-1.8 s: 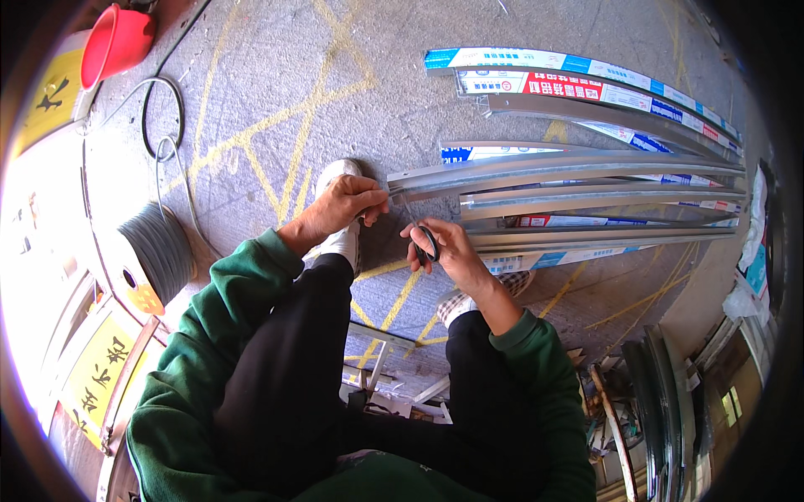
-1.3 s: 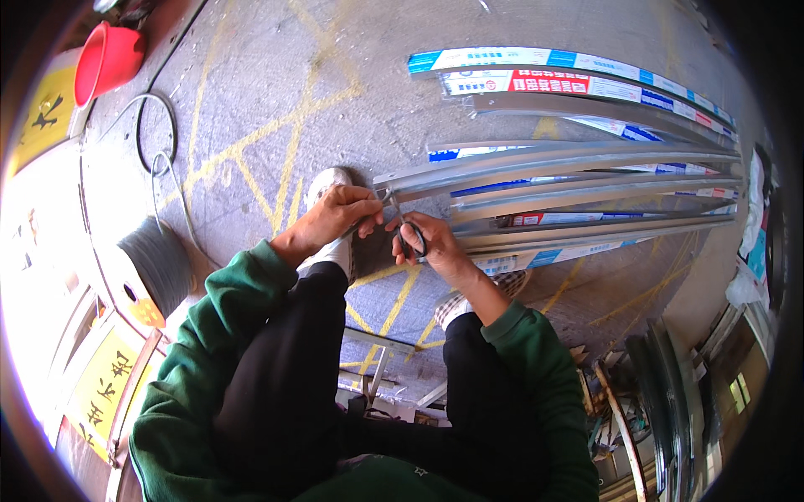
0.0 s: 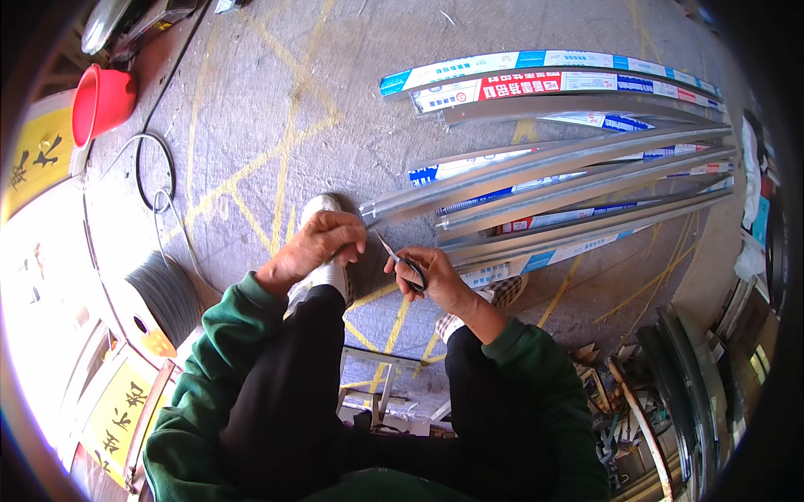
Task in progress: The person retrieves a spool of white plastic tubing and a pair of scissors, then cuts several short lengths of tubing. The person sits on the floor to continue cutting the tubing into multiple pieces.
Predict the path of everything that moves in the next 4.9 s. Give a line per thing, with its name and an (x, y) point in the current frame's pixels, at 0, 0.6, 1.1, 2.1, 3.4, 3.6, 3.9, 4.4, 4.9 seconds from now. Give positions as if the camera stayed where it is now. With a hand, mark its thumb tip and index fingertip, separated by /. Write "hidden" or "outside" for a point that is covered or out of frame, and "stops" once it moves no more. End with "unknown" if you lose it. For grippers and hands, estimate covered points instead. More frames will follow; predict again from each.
black-handled scissors: (402, 265) (493, 259) (498, 259) (498, 257) (475, 253) (475, 254) (468, 250) stops
flexible gray-white tubing strip: (191, 245) (357, 134) (386, 120) (308, 149) (280, 157) stops
long gray aluminum rail: (582, 105) (582, 105) (599, 108) (572, 124) (542, 125) stops
left hand: (359, 230)/(358, 248) (462, 121)/(459, 106) (465, 121)/(476, 107) (389, 172)/(396, 143) (360, 177)/(363, 179) (359, 176)/(362, 179) (356, 173)/(360, 179) stops
right hand: (397, 265)/(390, 273) (497, 259)/(473, 263) (502, 262)/(478, 261) (501, 254)/(480, 257) (484, 253)/(460, 257) (482, 253)/(459, 257) (475, 251)/(453, 257) stops

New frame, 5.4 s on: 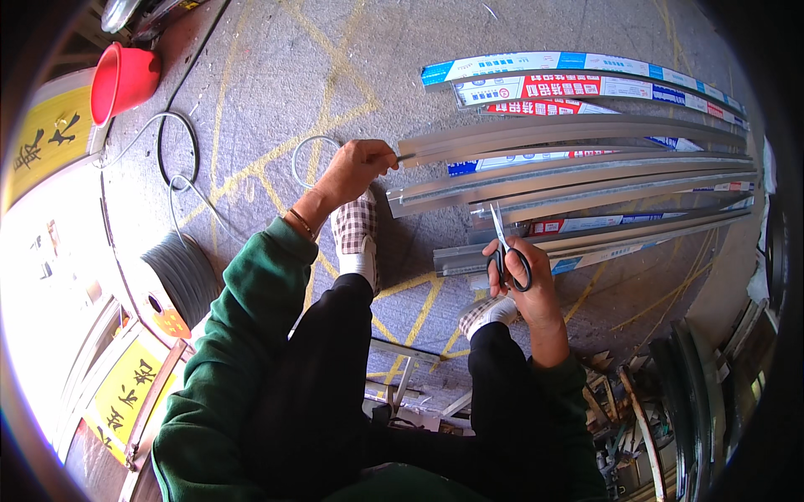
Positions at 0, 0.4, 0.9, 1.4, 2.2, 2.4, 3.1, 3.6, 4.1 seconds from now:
black-handled scissors: (505, 248) (502, 246) (442, 190) (472, 183) (555, 170) (413, 232) (497, 189) (483, 189) (428, 245)
flexible gray-white tubing strip: (310, 138) (311, 138) (311, 138) (320, 141) (298, 216) (358, 229) (341, 271) (296, 272) (273, 287)
long gray aluminum rail: (578, 127) (578, 127) (579, 128) (537, 129) stops
left hand: (389, 159)/(394, 164) (394, 156)/(396, 160) (403, 154)/(396, 155) (408, 165)/(394, 159) (294, 235)/(291, 237) (354, 258)/(347, 259) (239, 319)/(238, 320) (275, 384)/(277, 407) (145, 390)/(148, 394)
right hand: (511, 252)/(491, 254) (506, 247)/(487, 251) (448, 180)/(427, 198) (483, 170)/(464, 183) (567, 167)/(543, 165) (415, 242)/(407, 210) (482, 204)/(481, 179) (472, 204)/(470, 183) (426, 261)/(421, 233)

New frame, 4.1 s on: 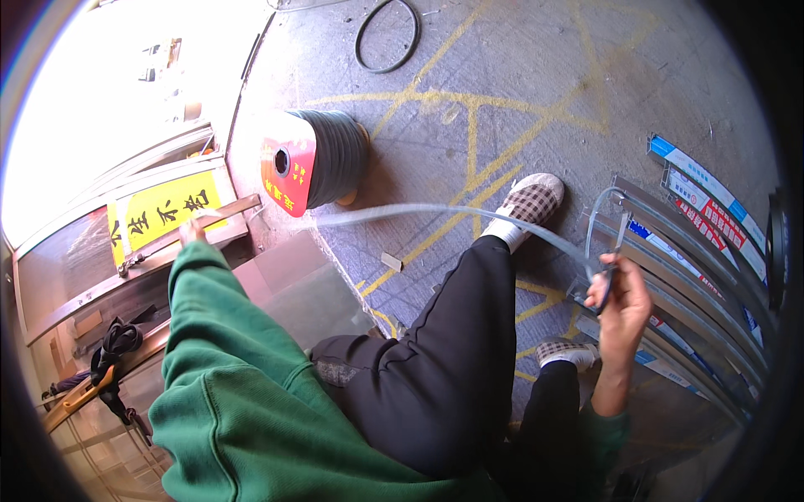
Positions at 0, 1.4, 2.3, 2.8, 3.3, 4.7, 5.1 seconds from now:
flexible gray-white tubing strip: (421, 208) (482, 214) (472, 243) (468, 227) (459, 235) (520, 270) (520, 270)
left hand: (195, 217)/(195, 222) (361, 124)/(343, 117) (255, 233)/(255, 234) (391, 261)/(399, 264) (333, 262)/(337, 265) (193, 94)/(210, 85) (359, 299)/(354, 302)
right hand: (603, 280)/(609, 257) (600, 275)/(607, 258) (589, 283)/(593, 265) (588, 284)/(592, 266) (585, 281)/(588, 266) (586, 281)/(591, 265) (610, 280)/(604, 267)

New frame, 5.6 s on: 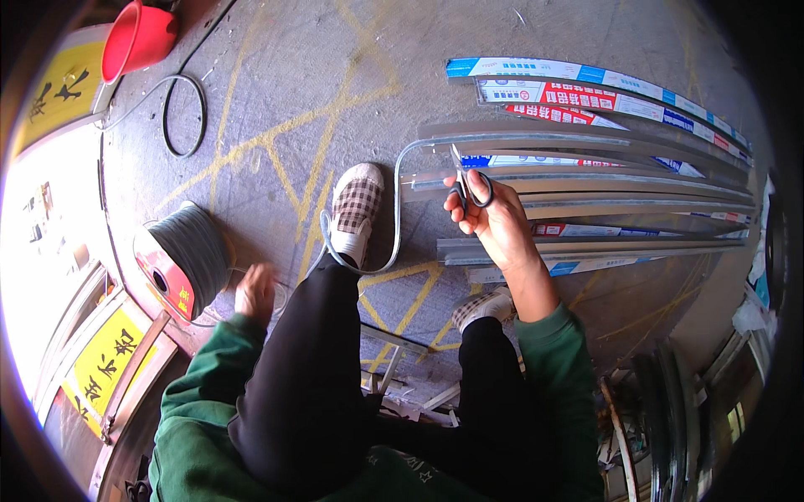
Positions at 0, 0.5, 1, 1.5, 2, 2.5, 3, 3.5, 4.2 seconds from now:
black-handled scissors: (466, 181) (526, 172) (516, 176) (494, 172) (629, 163) (505, 172) (564, 168) (640, 167) (651, 166)
flexible gray-white tubing strip: (377, 271) (377, 271) (383, 158) (389, 151) (381, 150) (379, 150) (382, 152) stops
left hand: (269, 280)/(274, 277) (358, 177)/(368, 170) (383, 164)/(387, 149) (374, 159)/(375, 166) (362, 166)/(362, 174) (366, 155)/(369, 169) (368, 164)/(370, 173) (367, 163)/(373, 167) (377, 165)/(377, 168)
right hand: (478, 172)/(450, 185) (541, 164)/(518, 171) (538, 168)/(510, 179) (506, 166)/(484, 176) (636, 157)/(618, 157) (518, 164)/(494, 175) (573, 162)/(553, 168) (646, 152)/(635, 160) (657, 151)/(647, 157)

